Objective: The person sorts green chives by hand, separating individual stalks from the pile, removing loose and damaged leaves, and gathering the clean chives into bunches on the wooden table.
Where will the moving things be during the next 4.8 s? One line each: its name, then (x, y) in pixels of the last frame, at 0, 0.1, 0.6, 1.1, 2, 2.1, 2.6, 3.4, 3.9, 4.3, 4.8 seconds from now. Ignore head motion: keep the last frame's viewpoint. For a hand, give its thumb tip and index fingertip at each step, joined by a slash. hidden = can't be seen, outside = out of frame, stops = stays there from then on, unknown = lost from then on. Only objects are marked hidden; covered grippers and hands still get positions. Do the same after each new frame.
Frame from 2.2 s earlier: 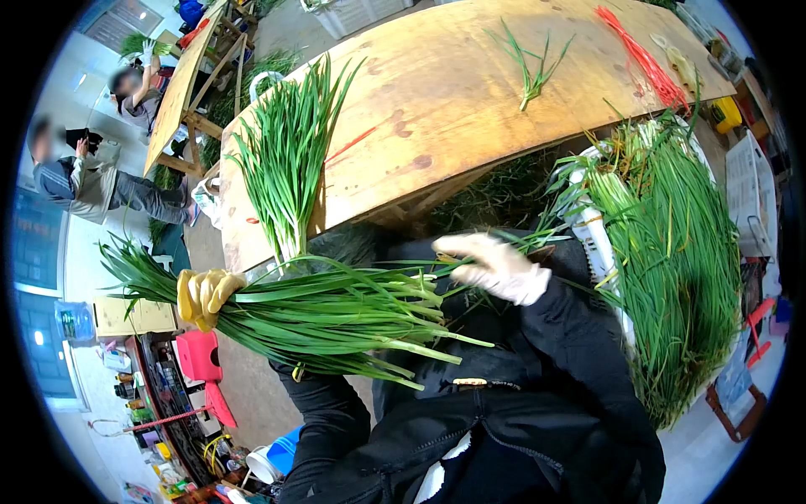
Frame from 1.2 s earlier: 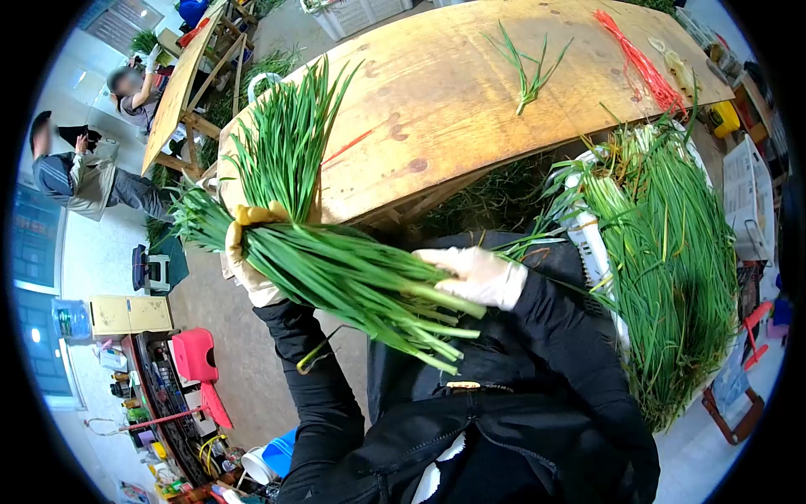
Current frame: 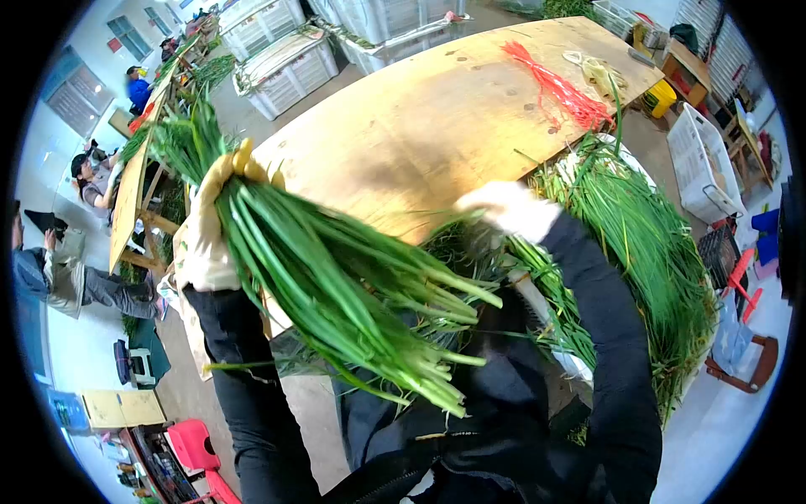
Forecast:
large bunch of green chives: (315, 258) (351, 215) (477, 96) (453, 102) (450, 91) (448, 93) (437, 96) (437, 110) stops
small chive sprig: (529, 131) (545, 128) (619, 120) (437, 243) hidden hidden hidden hidden hidden hidden hidden
left hand: (221, 160)/(243, 151) (270, 100)/(289, 99) (412, 50)/(379, 57) (438, 292)/(450, 254) (413, 208)/(392, 179) (434, 184)/(412, 156) (452, 185)/(428, 152) (401, 192)/(413, 166) (396, 189)/(396, 153) (396, 182)/(393, 151) (449, 171)/(453, 143)
right hand: (482, 210)/(461, 205) (552, 163)/(542, 147) (668, 170)/(664, 147) (487, 290)/(491, 266) (514, 144)/(522, 138) (498, 151)/(503, 153) (467, 155)/(480, 161) (513, 171)/(498, 151) (427, 235)/(441, 243) (450, 210)/(475, 211) (490, 176)/(505, 168)

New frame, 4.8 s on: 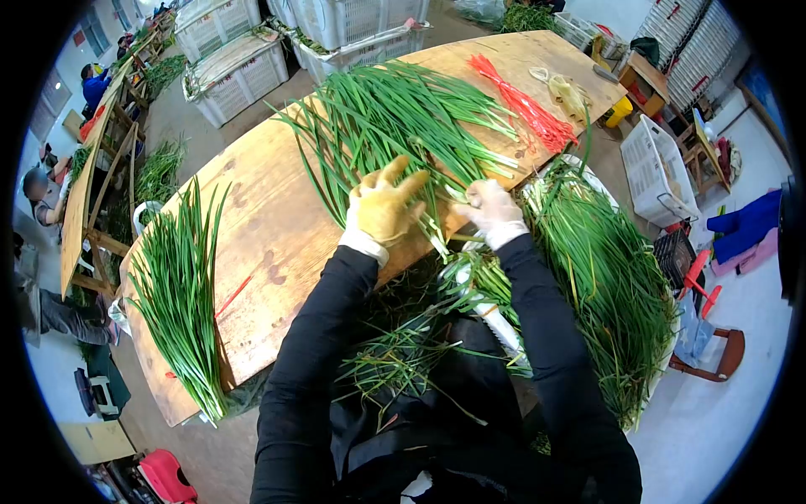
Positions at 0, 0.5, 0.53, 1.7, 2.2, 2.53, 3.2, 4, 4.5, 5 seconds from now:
medium bunch of green chives: hidden hidden hidden (310, 279) (314, 289) (320, 296) (308, 274) (316, 281) (302, 275) (299, 282)
left hand: (417, 205)/(423, 175) (367, 207)/(376, 184) (358, 204)/(358, 178) (313, 315)/(314, 297) (301, 308)/(309, 295) (330, 347)/(346, 328) (353, 323)/(369, 309) (352, 337)/(372, 317) (337, 321)/(341, 320) (336, 324)/(346, 305)
right hand: (459, 207)/(474, 198) (461, 258)/(468, 257) (460, 239)/(465, 238) (361, 312)/(362, 297) (392, 341)/(366, 324) (415, 315)/(428, 298) (426, 295)/(449, 270) (422, 299)/(450, 289) (424, 347)/(440, 333) (444, 288)/(428, 291)

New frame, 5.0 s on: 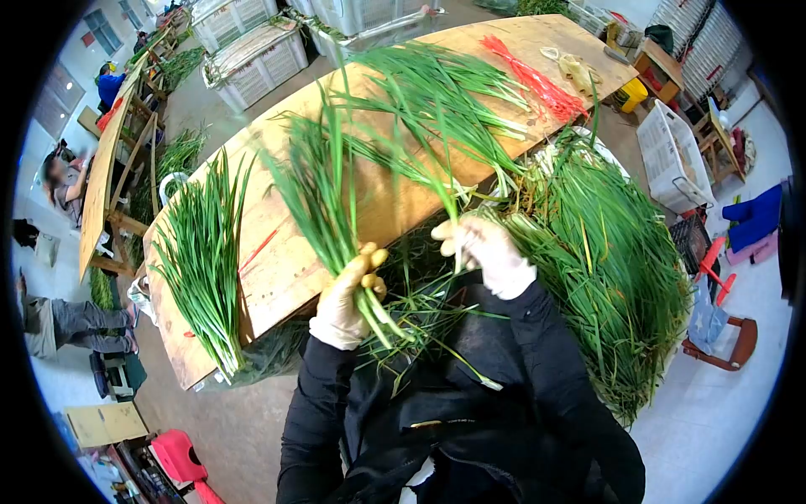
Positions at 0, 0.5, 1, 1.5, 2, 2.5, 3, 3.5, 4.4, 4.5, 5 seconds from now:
medium bunch of green chives: (325, 217) (346, 211) (244, 260) (334, 221) (342, 233) (296, 189) (302, 186) stops
small handful of chives: hidden hidden hidden hidden hidden hidden hidden hidden (367, 205) (373, 209) (379, 220)
left hand: (357, 262)/(367, 248) (373, 274)/(380, 259) (240, 332)/(283, 290) (337, 260)/(375, 265) (374, 297)/(385, 277) (328, 240)/(300, 219) (356, 231)/(358, 218) (348, 241)/(306, 205) (390, 256)/(409, 258) (384, 246)/(405, 241) (395, 246)/(401, 240)
right hand: (459, 227)/(444, 233) (426, 239)/(425, 244) (370, 342)/(369, 339) (426, 240)/(420, 243) (388, 337)/(380, 316) (448, 186)/(454, 184) (430, 358)/(431, 352) (387, 242)/(389, 242) (402, 256)/(396, 263) (410, 261)/(410, 282) (457, 342)/(464, 335)

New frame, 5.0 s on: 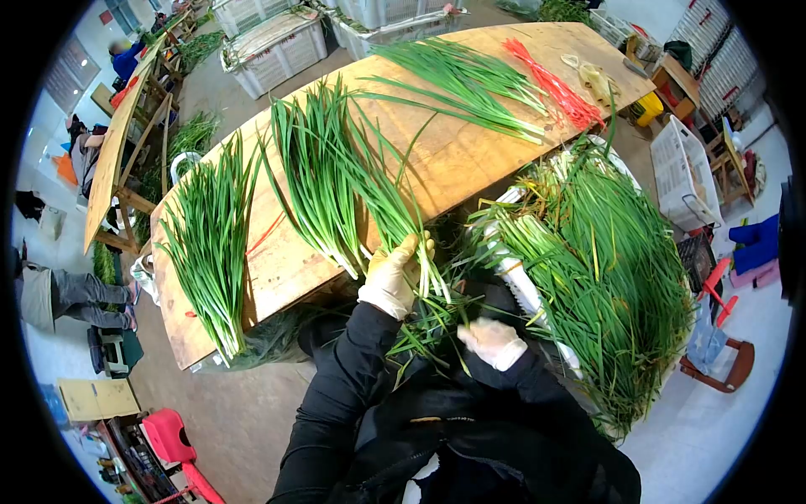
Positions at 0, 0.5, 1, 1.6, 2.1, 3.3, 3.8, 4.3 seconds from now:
small handful of chives: (393, 212) (400, 213) (414, 212) (430, 225) (383, 221) (441, 209) (420, 193) (296, 176)
left hand: (408, 238)/(413, 233) (410, 241)/(440, 237) (435, 261)/(443, 242) (426, 264)/(430, 249) (414, 235)/(409, 223) (411, 321)/(412, 283) (432, 242)/(442, 229) (301, 179)/(293, 166)
right hand: (461, 340)/(468, 334) (450, 271)/(446, 277) (437, 276)/(448, 274) (442, 293)/(426, 290) (462, 270)/(454, 271) (460, 267)/(434, 266) (426, 341)/(420, 337) (445, 241)/(437, 228)

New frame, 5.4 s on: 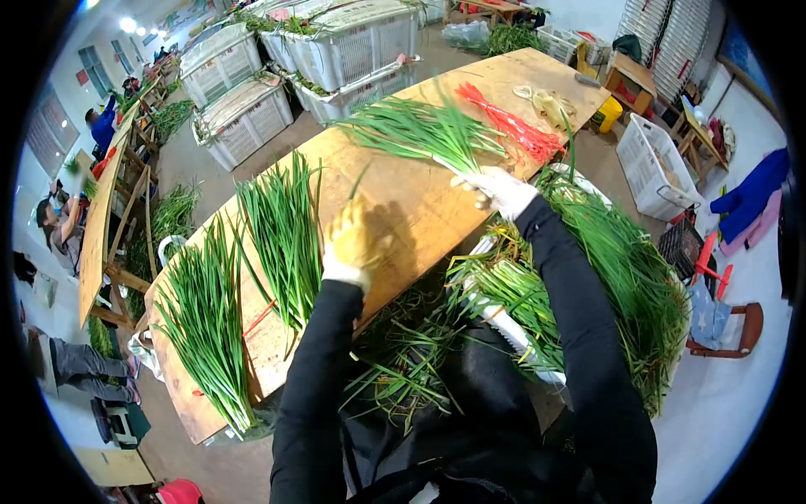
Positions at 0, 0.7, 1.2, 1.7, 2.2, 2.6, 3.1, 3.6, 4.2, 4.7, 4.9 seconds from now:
small handful of chives: (453, 145) (387, 247) (431, 218) (382, 219) (404, 214) stops
few chive stalks: hidden hidden (369, 259) (346, 301) (371, 303) (379, 323) (383, 318) (379, 314) (357, 313) (387, 313) (388, 309)
left hand: (385, 240)/(358, 197) (393, 286)/(395, 280) (413, 427)/(412, 371) (386, 343)/(398, 333) (399, 370)/(409, 361) (383, 348)/(381, 347) (377, 344)/(386, 343) (401, 346)/(398, 335) (362, 326)/(370, 316) (374, 319)/(391, 308) (376, 325)/(391, 320)
right hand: (467, 180)/(458, 185) (441, 311)/(418, 313) (445, 286)/(434, 294) (419, 291)/(429, 288) (380, 355)/(391, 351) (398, 373)/(407, 370) (414, 348)/(415, 351) (410, 367)/(418, 363) (425, 386)/(428, 390) (408, 351)/(404, 336) (406, 349)/(402, 332)

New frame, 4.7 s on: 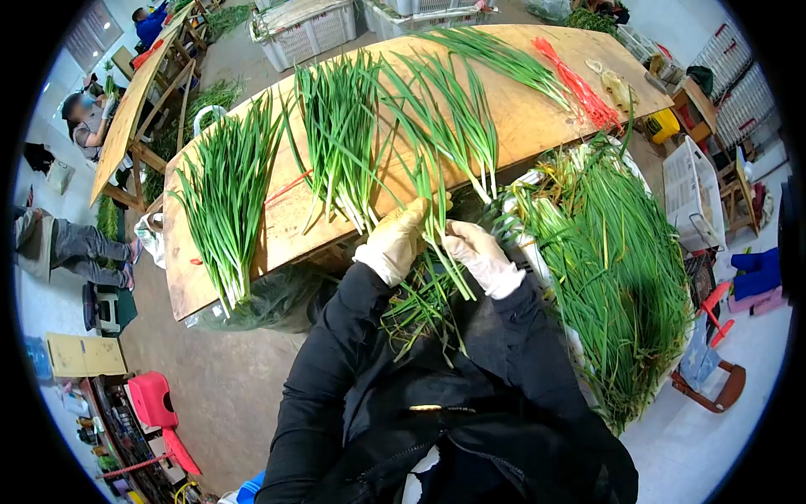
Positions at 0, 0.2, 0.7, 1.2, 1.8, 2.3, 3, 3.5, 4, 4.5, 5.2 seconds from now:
few chive stalks: (431, 202) (430, 201) (428, 199) (418, 205) (462, 165) (438, 187) (455, 187) (463, 173) (359, 83) (339, 148) hidden
left hand: (416, 204)/(434, 201) (416, 211)/(430, 214) (427, 231)/(429, 236) (426, 231)/(432, 236) (331, 352)/(341, 314) (459, 251)/(447, 241) (427, 278)/(430, 263) (481, 195)/(497, 181) (350, 47)/(380, 38) (342, 151)/(351, 148) (347, 161)/(321, 128)
right hand: (444, 243)/(440, 232) (437, 247)/(436, 231) (455, 254)/(451, 247) (468, 257)/(464, 244) (510, 242)/(504, 237) (486, 270)/(490, 251) (499, 269)/(498, 249) (470, 309)/(457, 241) (437, 312)/(431, 308) (441, 210)/(450, 177) (481, 212)/(498, 204)

